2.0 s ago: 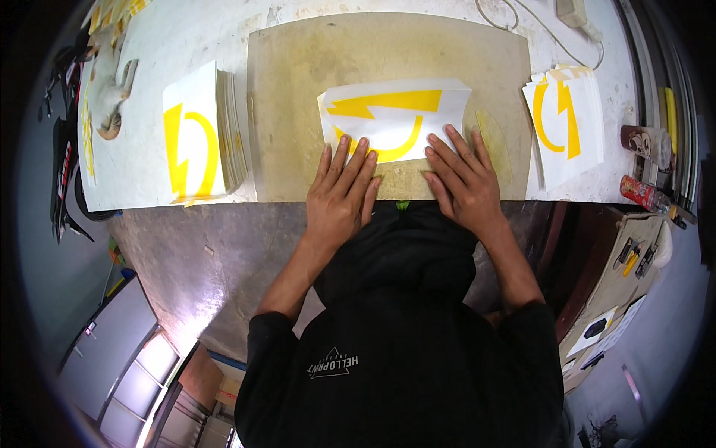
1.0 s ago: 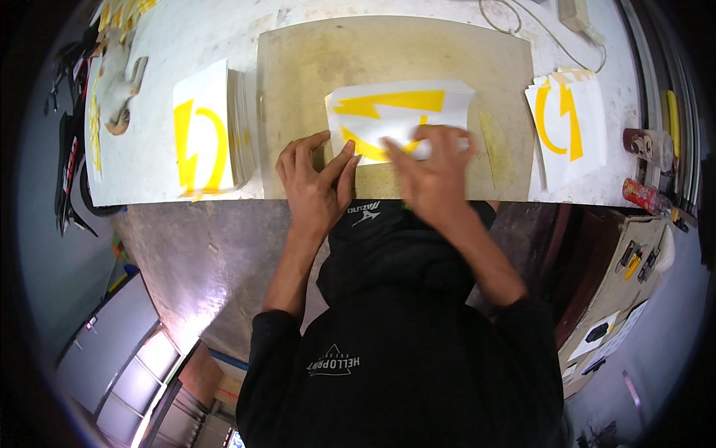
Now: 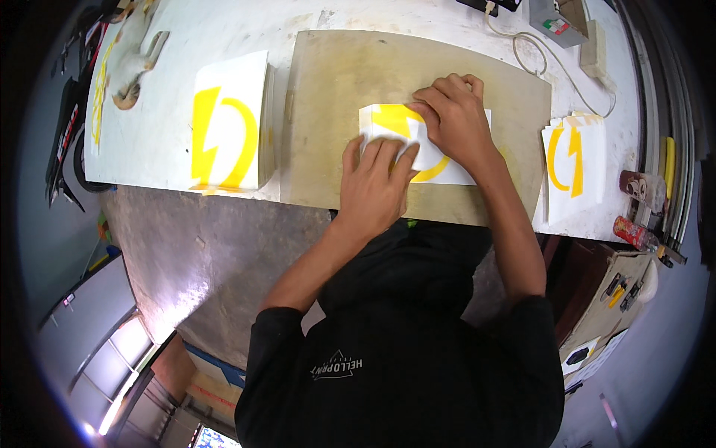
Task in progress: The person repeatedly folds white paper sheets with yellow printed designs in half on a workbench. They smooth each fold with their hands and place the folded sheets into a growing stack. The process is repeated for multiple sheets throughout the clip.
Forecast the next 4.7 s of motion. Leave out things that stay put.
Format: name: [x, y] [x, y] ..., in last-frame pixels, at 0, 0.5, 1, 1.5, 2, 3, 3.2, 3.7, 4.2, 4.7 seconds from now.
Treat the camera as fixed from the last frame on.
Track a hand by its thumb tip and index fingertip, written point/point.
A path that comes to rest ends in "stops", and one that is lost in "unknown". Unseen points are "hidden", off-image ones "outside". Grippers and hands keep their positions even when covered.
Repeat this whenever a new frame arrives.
white paper sheet with yellow logo: [423, 143] [423, 145] [422, 144] [420, 143] [433, 148] [427, 135] [430, 156] [427, 152] [412, 125] [415, 126]
translucent yellowish folding tool: hidden hidden [430, 165] [499, 118] [390, 174] [440, 199] [430, 240] [442, 209] [486, 194] [505, 187]
left hand: [408, 176]/[412, 142] [411, 167]/[387, 112] unknown
right hand: [417, 110]/[418, 97] [472, 164]/[497, 136] [447, 186]/[454, 173] [482, 137]/[486, 124] [416, 176]/[408, 160] [449, 224]/[444, 211] [442, 250]/[435, 240] [449, 215]/[444, 196] [484, 214]/[494, 200] [493, 205]/[508, 188]

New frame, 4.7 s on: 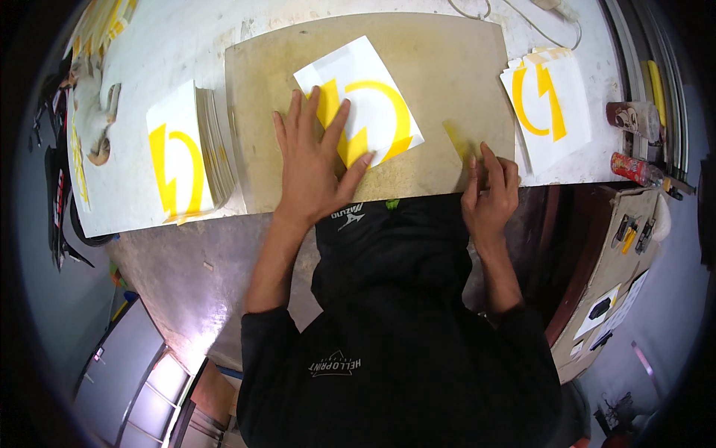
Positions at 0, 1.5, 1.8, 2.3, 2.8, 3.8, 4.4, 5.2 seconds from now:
white paper sheet with yellow logo: [359, 105] [172, 157] stops
white paper sheet with yellow logo: [547, 109] [354, 163] [372, 153] [391, 158] [382, 160] [377, 145] [366, 99] [362, 108]
translucent yellowish folding tool: [460, 144] [470, 123] stops
left hand: [368, 156]/[353, 108] [317, 168]/[327, 157] [304, 169]/[326, 161] [315, 150]/[331, 148] [330, 160]/[327, 140] [311, 137]/[336, 125] [328, 141]/[274, 113] [363, 172]/[365, 145]
right hand: [467, 167]/[478, 146] [417, 183]/[421, 159] [442, 143]/[438, 139] [458, 158]/[461, 156] [445, 154]/[443, 147] [438, 133]/[414, 130] [416, 122]/[420, 112] [402, 167]/[398, 148]

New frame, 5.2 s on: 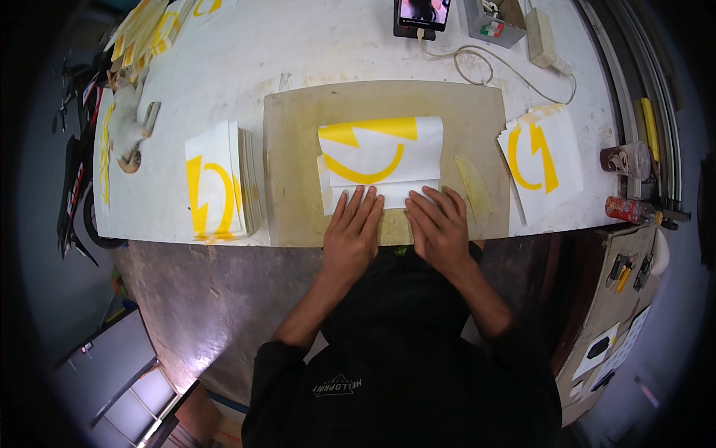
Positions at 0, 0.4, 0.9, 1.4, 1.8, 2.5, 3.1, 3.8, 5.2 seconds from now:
left hand: [377, 219]/[381, 196] [374, 238]/[369, 206] [378, 225]/[378, 208] [386, 212]/[372, 175] [391, 208]/[368, 169] [394, 208]/[360, 148] [389, 204]/[364, 151] [358, 225]/[337, 124] [362, 203]/[364, 179]
right hand: [411, 217]/[408, 201] [391, 234]/[387, 211] [436, 163]/[446, 120] [430, 143]/[439, 119] [348, 164]/[345, 132] [351, 174]/[354, 133] [350, 156]/[351, 123] [338, 161]/[343, 121] [425, 190]/[413, 177]

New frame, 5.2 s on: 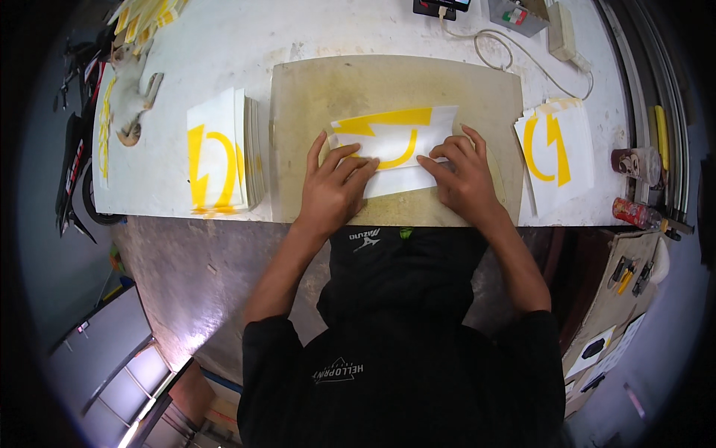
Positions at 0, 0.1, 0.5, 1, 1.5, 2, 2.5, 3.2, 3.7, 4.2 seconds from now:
left hand: [371, 181]/[374, 156] [367, 186]/[371, 164] [373, 206]/[375, 184] [372, 206]/[375, 184] [371, 206]/[375, 184] [378, 186]/[376, 175] [349, 189]/[350, 178] [380, 199]/[388, 172] [387, 178]/[370, 132] [389, 183]/[362, 140]
right hand: [437, 172]/[425, 158] [435, 179]/[424, 162] [422, 206]/[422, 181] [422, 205]/[422, 183] [422, 206]/[422, 183] [414, 190]/[414, 173] [377, 186]/[368, 172] [388, 137]/[381, 114] [376, 153]/[374, 121] [489, 186]/[510, 180]

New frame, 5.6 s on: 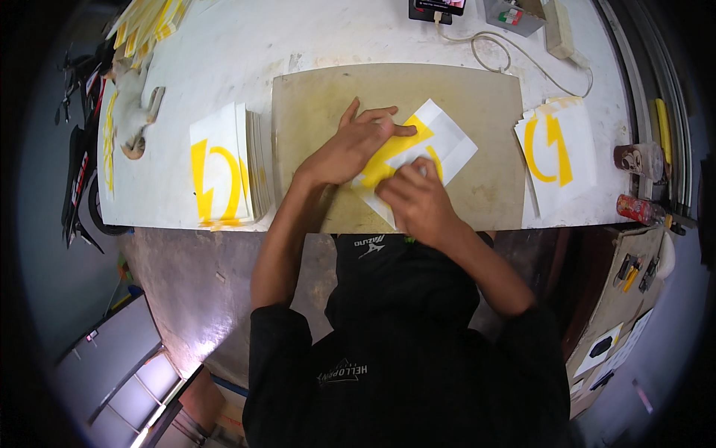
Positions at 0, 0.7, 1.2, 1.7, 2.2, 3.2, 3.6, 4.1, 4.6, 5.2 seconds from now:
white paper sheet with yellow logo: [411, 160] [400, 156] [400, 156] [399, 151] [395, 147] [373, 123] [197, 155] [229, 165] stops
white paper sheet with yellow logo: [556, 155] [556, 155] [556, 155] [556, 155] [556, 155] [556, 155] [557, 148] [482, 145] [396, 198] [417, 203]
translucent yellowish folding tool: hidden [403, 223] [405, 224] [410, 214] [457, 204] [481, 192] stops
left hand: [392, 126]/[409, 131] [395, 184]/[390, 147] [396, 184]/[393, 148] [395, 206]/[397, 155] [392, 194]/[390, 154] [364, 176]/[365, 165] [211, 209]/[216, 197] [364, 211]/[369, 180] [350, 197]/[367, 188] [359, 197]/[364, 186]
right hand: [394, 204]/[385, 197] [431, 241]/[422, 231] [440, 232]/[428, 225] [422, 198]/[411, 182] [468, 227]/[477, 209] [530, 176]/[546, 161] [537, 175]/[543, 166] [492, 204]/[490, 188] [454, 185]/[458, 168] [468, 204]/[466, 199]

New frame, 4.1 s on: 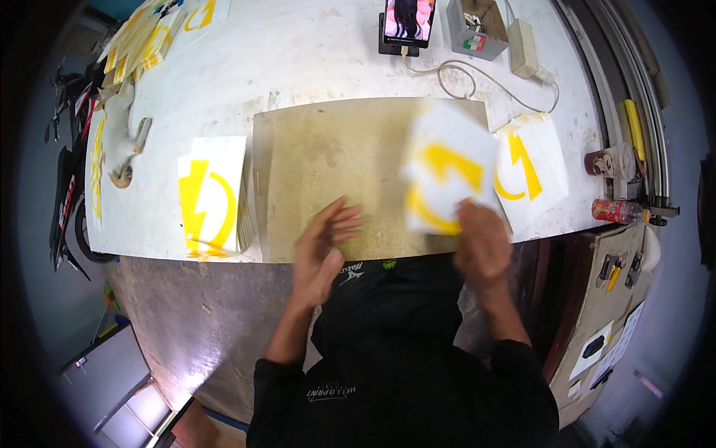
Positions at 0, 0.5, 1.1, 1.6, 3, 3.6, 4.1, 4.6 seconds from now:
white paper sheet with yellow logo: [450, 170] [372, 224] [392, 228] [383, 215] [377, 178] [377, 184] [377, 177] [378, 174]
left hand: [343, 237]/[347, 209] [330, 226]/[346, 216] [338, 225]/[342, 215] [331, 218]/[322, 200] [369, 232]/[376, 212] [370, 250]/[370, 223] [384, 222]/[380, 193] [388, 222]/[348, 149]
right hand: [464, 225]/[461, 210] [427, 210]/[431, 193] [442, 226]/[439, 222] [428, 198]/[410, 202] [409, 231]/[407, 214] [427, 243]/[434, 219] [430, 117]/[427, 102] [368, 171]/[361, 141]

